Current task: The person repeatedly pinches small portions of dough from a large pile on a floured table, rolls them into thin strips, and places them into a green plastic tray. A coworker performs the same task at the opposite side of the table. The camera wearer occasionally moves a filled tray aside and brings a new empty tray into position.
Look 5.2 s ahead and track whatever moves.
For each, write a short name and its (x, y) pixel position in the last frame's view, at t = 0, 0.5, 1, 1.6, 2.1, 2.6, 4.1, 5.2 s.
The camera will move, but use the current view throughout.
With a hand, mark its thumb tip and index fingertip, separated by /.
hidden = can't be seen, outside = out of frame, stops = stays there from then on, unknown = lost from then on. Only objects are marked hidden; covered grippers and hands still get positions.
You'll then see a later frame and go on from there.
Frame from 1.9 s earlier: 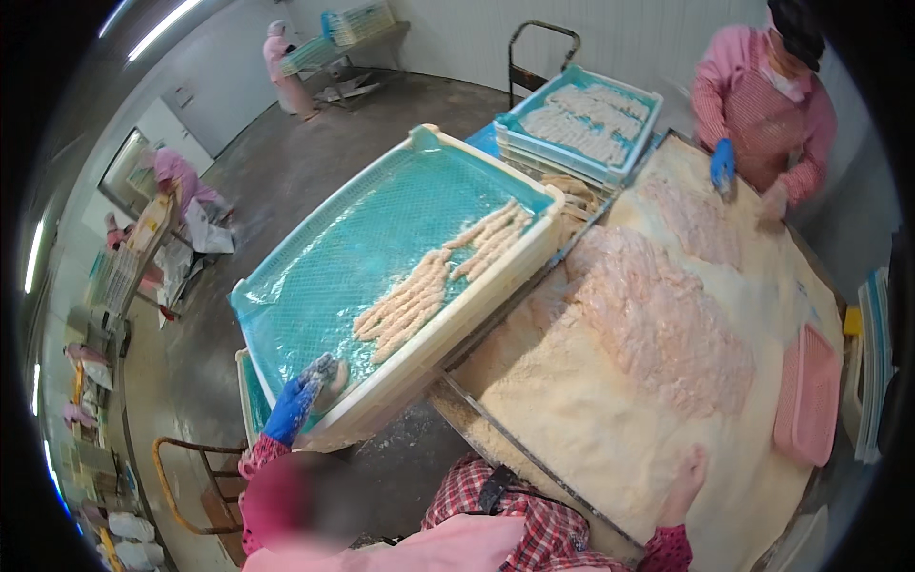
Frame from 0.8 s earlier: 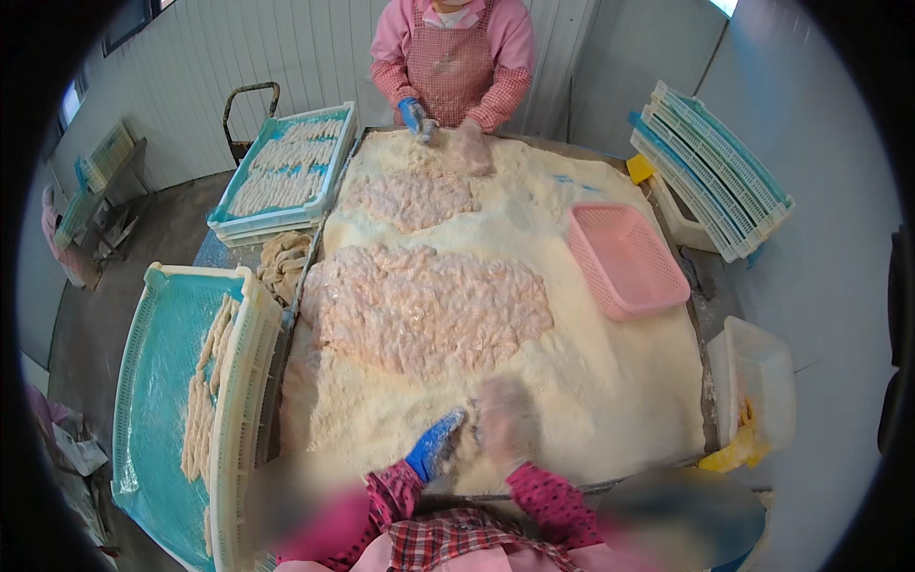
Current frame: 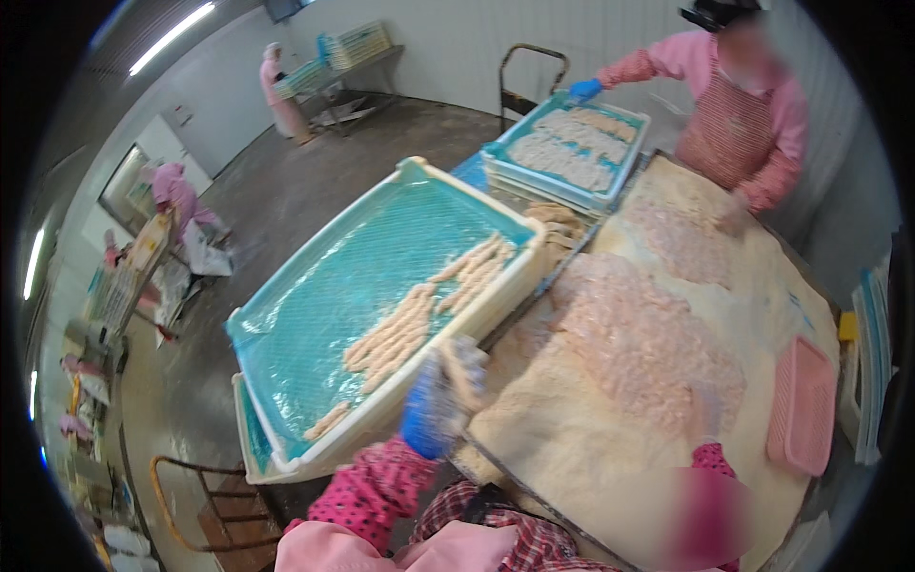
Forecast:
floured dough strip: (459, 375) (325, 409) stops
floured dough strip: hidden (710, 406) (594, 460) (592, 443) (597, 452) (559, 445) hidden hidden
floured dough strip: hidden hidden hidden hidden hidden hidden (621, 461) (579, 407)
left hand: (427, 356)/(461, 347) (308, 385)/(320, 372) (580, 458)/(587, 436) (597, 462)/(603, 446) (602, 432)/(616, 430) (560, 425)/(578, 429) (589, 472)/(621, 449) (567, 376)/(590, 376)
right hand: (687, 398)/(688, 386) (688, 415)/(691, 406) (626, 484)/(646, 468) (652, 476)/(670, 463) (670, 462)/(685, 444) (649, 419)/(667, 397) (613, 491)/(635, 469) (715, 369)/(722, 364)

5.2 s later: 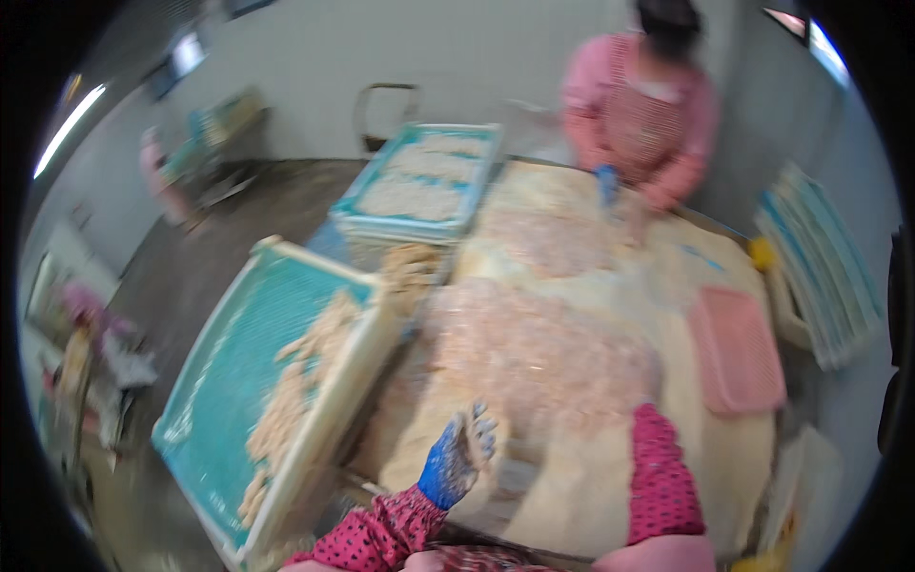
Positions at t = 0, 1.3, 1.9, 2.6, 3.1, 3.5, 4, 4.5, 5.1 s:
floured dough strip: hidden (548, 475) (575, 484) (312, 383) (251, 408) hidden hidden hidden hidden
floured dough strip: hidden hidden hidden hidden hidden (538, 480) (581, 491) (580, 492) (502, 463)
left hand: (451, 414)/(476, 407) (535, 500)/(542, 461) (571, 479)/(577, 467) (291, 369)/(311, 352) (249, 367)/(267, 361) (282, 421)/(286, 391) (554, 498)/(564, 477) (564, 485)/(571, 481) (479, 439)/(505, 431)
right hand: (623, 355)/(631, 347) (564, 490)/(574, 458) (595, 471)/(612, 450) (584, 383)/(579, 379) (590, 386)/(587, 376) (544, 491)/(539, 477) (595, 500)/(596, 491) (600, 480)/(616, 458) (584, 395)/(584, 379)

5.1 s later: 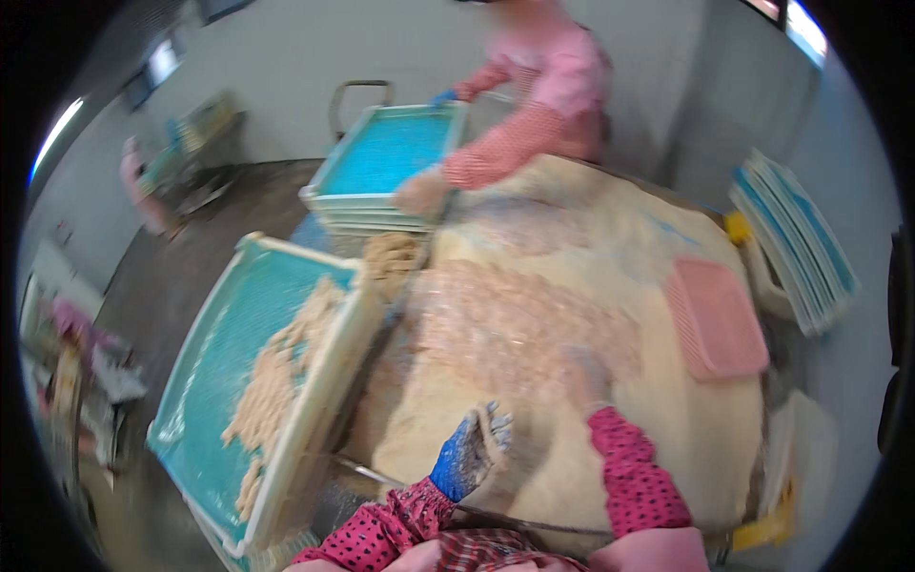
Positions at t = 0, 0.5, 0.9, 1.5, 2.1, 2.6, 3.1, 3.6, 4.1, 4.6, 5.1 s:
floured dough strip: (489, 436) (218, 361) (231, 400) (231, 400) hidden hidden hidden hidden hidden hidden hidden
floured dough strip: hidden hidden hidden (512, 450) (538, 441) (495, 459) (481, 452) (525, 452) (523, 461) (511, 458) (430, 406)
left hand: (464, 413)/(490, 405) (205, 354)/(218, 349) (208, 362)/(228, 360) (485, 475)/(494, 438) (532, 454)/(539, 439) (494, 460)/(498, 443) (466, 433)/(481, 422) (499, 432)/(525, 424) (518, 440)/(536, 437) (511, 447)/(512, 443) (413, 379)/(434, 371)
right hand: (565, 368)/(565, 353) (574, 362)/(571, 354) (585, 357)/(582, 344) (530, 462)/(534, 438) (567, 391)/(563, 384) (556, 466)/(557, 450) (554, 468)/(554, 454) (529, 456)/(526, 431) (527, 447)/(535, 411) (545, 459)/(557, 433) (506, 352)/(508, 327)

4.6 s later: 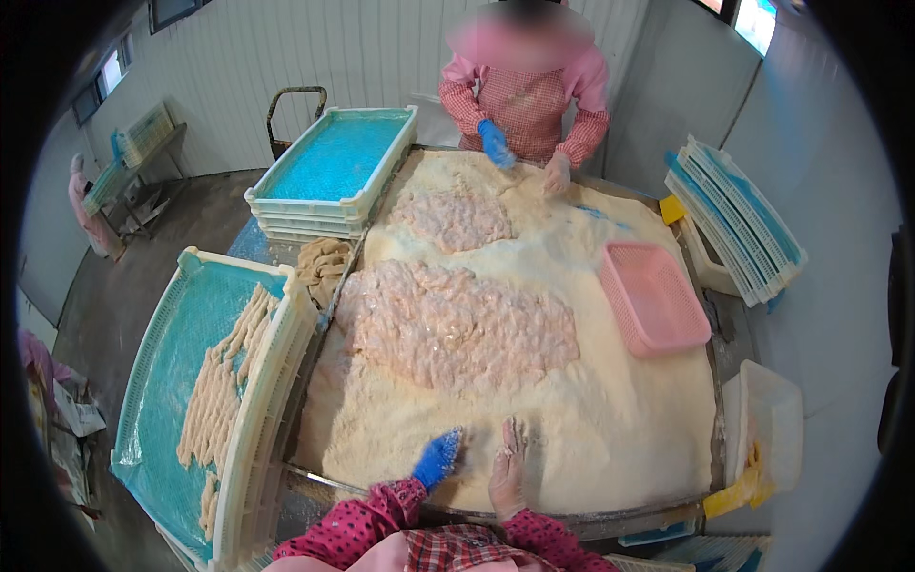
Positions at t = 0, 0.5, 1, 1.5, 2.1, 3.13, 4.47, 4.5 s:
floured dough strip: (462, 450) (372, 405) (240, 323) hidden hidden hidden hidden hidden
floured dough strip: hidden hidden hidden (487, 424) (468, 442) (189, 433) hidden hidden
left hand: (459, 440)/(461, 436) (353, 380)/(373, 371) (228, 295)/(244, 295) (332, 398)/(337, 363) (462, 446)/(469, 426) (170, 425)/(184, 410) (460, 451)/(471, 436) (449, 448)/(459, 434)
right hand: (493, 448)/(502, 421) (442, 346)/(443, 322) (456, 291)/(451, 286) (499, 436)/(490, 404) (512, 453)/(525, 424) (558, 341)/(562, 334) (580, 355)/(584, 352) (581, 354)/(583, 351)

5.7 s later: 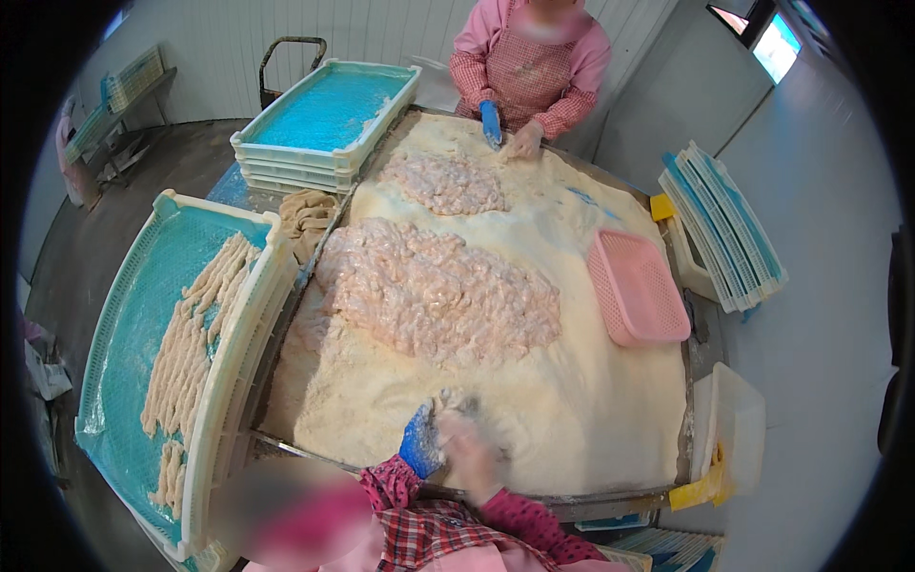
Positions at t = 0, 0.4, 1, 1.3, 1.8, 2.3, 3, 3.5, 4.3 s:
floured dough strip: (445, 428) (466, 427) (370, 408) (165, 394) (166, 468) (158, 477) (158, 477) (158, 477) hidden
floured dough strip: hidden hidden hidden hidden (501, 259) (433, 413) (459, 416) (341, 406) (157, 452)
left hand: (425, 404)/(447, 394) (447, 407)/(467, 407) (350, 384)/(373, 379) (148, 396)/(170, 377) (142, 464)/(155, 451) (399, 452)/(395, 405) (455, 412)/(465, 402) (303, 377)/(339, 370) (158, 438)/(159, 427)
right hand: (457, 436)/(451, 421) (470, 407)/(478, 374) (446, 316)/(455, 292) (479, 273)/(480, 264) (494, 269)/(495, 260) (454, 433)/(450, 399) (461, 412)/(463, 380) (490, 302)/(486, 291) (502, 358)/(502, 352)

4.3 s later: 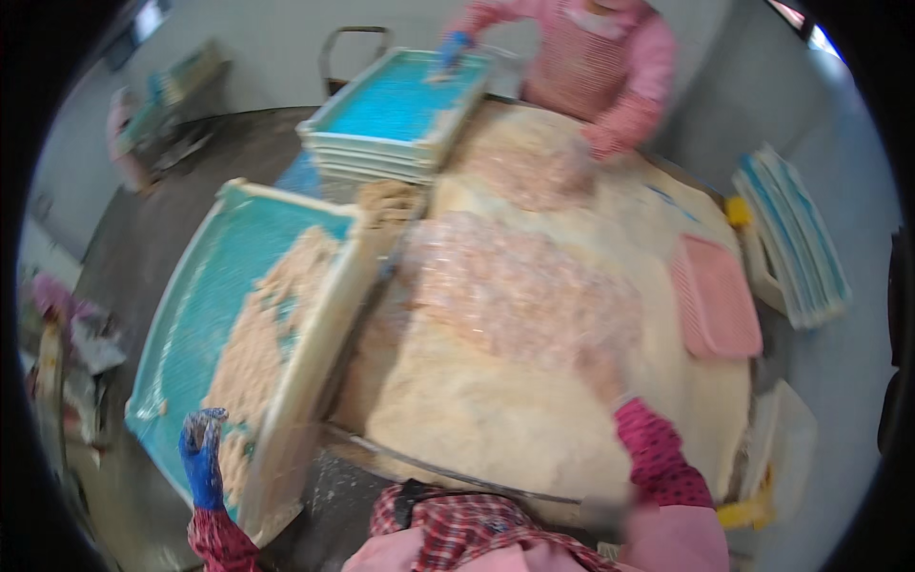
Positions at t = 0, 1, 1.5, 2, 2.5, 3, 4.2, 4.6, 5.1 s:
floured dough strip: (589, 360) (561, 419) (491, 422) (185, 309) (205, 383) hidden hidden hidden hidden
floured dough strip: hidden hidden hidden hidden (610, 347) (523, 414) (512, 410) (520, 424) (531, 422)
left hand: (220, 426)/(222, 416) (547, 423)/(552, 414) (484, 396)/(508, 395) (189, 301)/(204, 295) (194, 365)/(199, 351) (517, 435)/(530, 406) (512, 416)/(518, 410) (504, 399)/(541, 397) (510, 412)/(546, 414)
right hand: (581, 364)/(582, 358) (589, 419)/(601, 401) (554, 363)/(558, 345) (578, 348)/(573, 342) (589, 368)/(591, 353) (578, 406)/(583, 386) (570, 437)/(571, 426) (541, 442)/(548, 416) (505, 440)/(501, 405)

